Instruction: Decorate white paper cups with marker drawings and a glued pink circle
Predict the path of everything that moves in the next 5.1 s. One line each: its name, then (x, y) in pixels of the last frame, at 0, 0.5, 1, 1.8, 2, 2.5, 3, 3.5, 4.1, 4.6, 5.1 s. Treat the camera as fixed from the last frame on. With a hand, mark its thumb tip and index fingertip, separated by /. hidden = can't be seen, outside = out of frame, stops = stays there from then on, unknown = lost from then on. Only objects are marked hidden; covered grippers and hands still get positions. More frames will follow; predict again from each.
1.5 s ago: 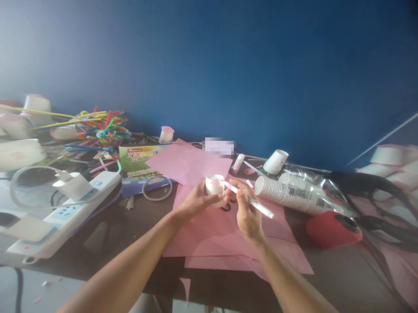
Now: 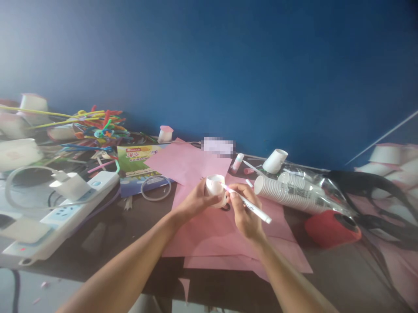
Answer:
white marker with pink tip: (248, 204) (248, 204) (250, 203) (253, 197) (253, 197) (254, 197) (247, 203) (247, 202) (256, 198) (250, 201) (254, 199)
right hand: (232, 193)/(229, 190) (231, 194)/(229, 190) (234, 192)/(230, 191) (238, 187)/(234, 187) (238, 186)/(234, 187) (239, 187)/(235, 189) (231, 195)/(228, 192) (232, 193)/(228, 192) (240, 187)/(235, 189) (234, 192)/(229, 192) (239, 189)/(234, 190)

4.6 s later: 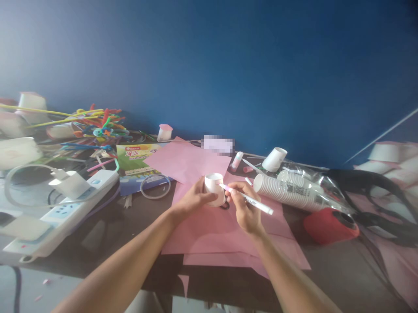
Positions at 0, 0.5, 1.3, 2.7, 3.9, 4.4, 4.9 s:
white paper cup: (214, 188) (215, 188) (214, 184) (213, 179) (211, 178) hidden hidden
white marker with pink tip: (248, 199) (252, 197) (251, 194) (241, 206) (247, 204) (244, 202) (249, 197)
left hand: (219, 195)/(220, 183) (219, 195)/(220, 182) (217, 192)/(223, 180) (208, 184)/(215, 183) (209, 182)/(216, 177) unknown
right hand: (233, 190)/(228, 190) (237, 187)/(232, 188) (244, 184)/(235, 175) (225, 197)/(223, 191) (230, 195)/(226, 191) (228, 194)/(225, 190) (235, 188)/(231, 187)

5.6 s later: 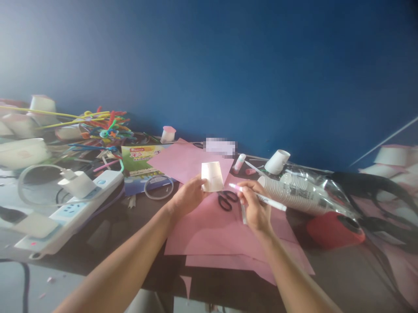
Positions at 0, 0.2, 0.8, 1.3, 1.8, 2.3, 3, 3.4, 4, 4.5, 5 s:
white paper cup: (212, 177) (211, 175) (212, 173) (215, 176) (216, 182) (221, 186) stops
white marker with pink tip: (259, 197) (263, 192) (234, 191) (230, 192) (230, 196) (234, 191) (223, 170) (214, 163) (199, 163) (203, 163) (226, 178)
pink marker cap: (252, 183) (252, 183) (252, 183) (252, 183) (252, 183) hidden hidden hidden hidden hidden (262, 173)
left hand: (207, 178)/(215, 174) (205, 176)/(211, 173) (205, 176)/(214, 170) (211, 179)/(217, 176) (215, 189)/(214, 173) (203, 180)/(202, 175) (214, 183)/(215, 180) (204, 177)/(209, 179) (193, 170)/(199, 175) (196, 171)/(202, 180) (212, 179)/(217, 186)
right hand: (245, 186)/(240, 186) (254, 179)/(249, 171) (240, 190)/(233, 179) (240, 191)/(231, 180) (240, 191)/(230, 183) (244, 189)/(235, 180) (261, 179)/(258, 165) (247, 185)/(245, 185) (244, 182)/(244, 171) (244, 185)/(243, 184) (264, 171)/(264, 173)

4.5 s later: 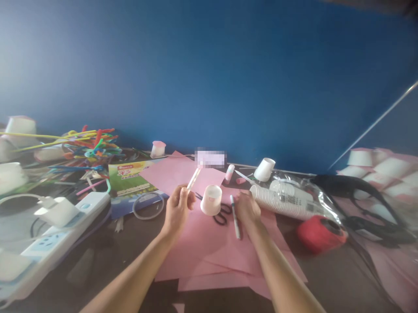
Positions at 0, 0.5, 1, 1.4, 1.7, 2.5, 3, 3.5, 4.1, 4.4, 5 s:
white paper cup: (211, 200) (211, 200) (211, 200) (211, 200) (211, 200) (211, 200) (211, 200) (211, 200) (212, 199) (207, 194) (202, 190)
white marker with pink tip: (194, 178) (218, 192) (222, 196) (222, 196) (220, 198) (215, 200) (221, 201) (249, 185) (239, 189) stops
pink marker cap: hidden (249, 184) (242, 188) (241, 188) (240, 190) (237, 191) (238, 193) hidden hidden hidden hidden
left hand: (187, 187)/(193, 195) (203, 194)/(208, 200) (208, 198)/(210, 207) (207, 198)/(210, 206) (207, 199)/(209, 210) (203, 195)/(208, 209) (202, 196)/(208, 211) (206, 196)/(199, 192) (214, 214)/(206, 188) (208, 204)/(204, 190) (202, 194)/(202, 184)
right hand: (236, 196)/(235, 195) (252, 183)/(252, 184) (248, 183)/(247, 187) (246, 185)/(245, 188) (238, 188)/(237, 191) (234, 190)/(231, 193) (232, 192)/(228, 198) (255, 184)/(253, 181) (235, 197)/(229, 192) (227, 203)/(222, 201) (239, 198)/(236, 198)

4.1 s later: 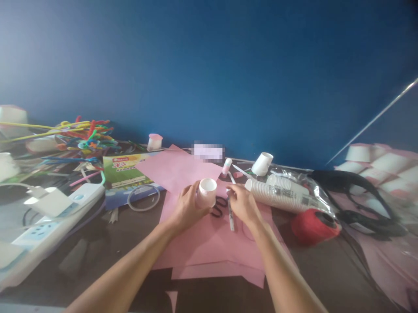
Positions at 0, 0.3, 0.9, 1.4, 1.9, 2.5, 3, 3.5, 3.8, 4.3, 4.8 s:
white paper cup: (207, 192) (202, 187) (196, 183) (197, 192) stops
white marker with teal band: (231, 213) (231, 213) (231, 213) (236, 194) (227, 197) (224, 195) (226, 195) (222, 193) (227, 189) (253, 178) (215, 200)
left hand: (209, 207)/(202, 182) (203, 197)/(199, 184) (197, 187)/(197, 177) (194, 191)/(187, 170) (209, 208)/(217, 199) (219, 212)/(217, 224) (215, 212)/(215, 226) (211, 213)/(215, 229) (217, 205)/(211, 215) (185, 178)/(192, 170) (192, 202)/(194, 188)
right hand: (231, 191)/(225, 186) (222, 197)/(217, 195) (235, 192)/(231, 192) (234, 187)/(229, 177) (227, 199)/(216, 198) (220, 200)/(213, 210) (224, 198)/(213, 210) (220, 199)/(210, 210) (221, 193)/(214, 201) (260, 174)/(252, 166) (213, 195)/(212, 188)

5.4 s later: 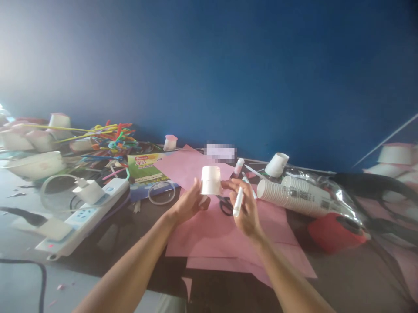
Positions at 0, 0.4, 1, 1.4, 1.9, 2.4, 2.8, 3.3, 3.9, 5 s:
white marker with teal band: (239, 200) (259, 202) (243, 207) (241, 208) (240, 209) (244, 207) (240, 211) (244, 206) stops
left hand: (197, 178)/(212, 195) (199, 181)/(207, 195) (203, 183)/(208, 197) (205, 184)/(210, 195) (205, 185)/(211, 192) (203, 185)/(210, 193) (203, 184)/(209, 194) stops
right hand: (231, 193)/(231, 183) (242, 194)/(246, 188) (230, 199)/(225, 194) (230, 199)/(225, 194) (228, 201)/(222, 195) (233, 196)/(227, 192) (228, 202)/(222, 196) (232, 196)/(228, 193) (237, 194)/(232, 190) (235, 195)/(230, 191)

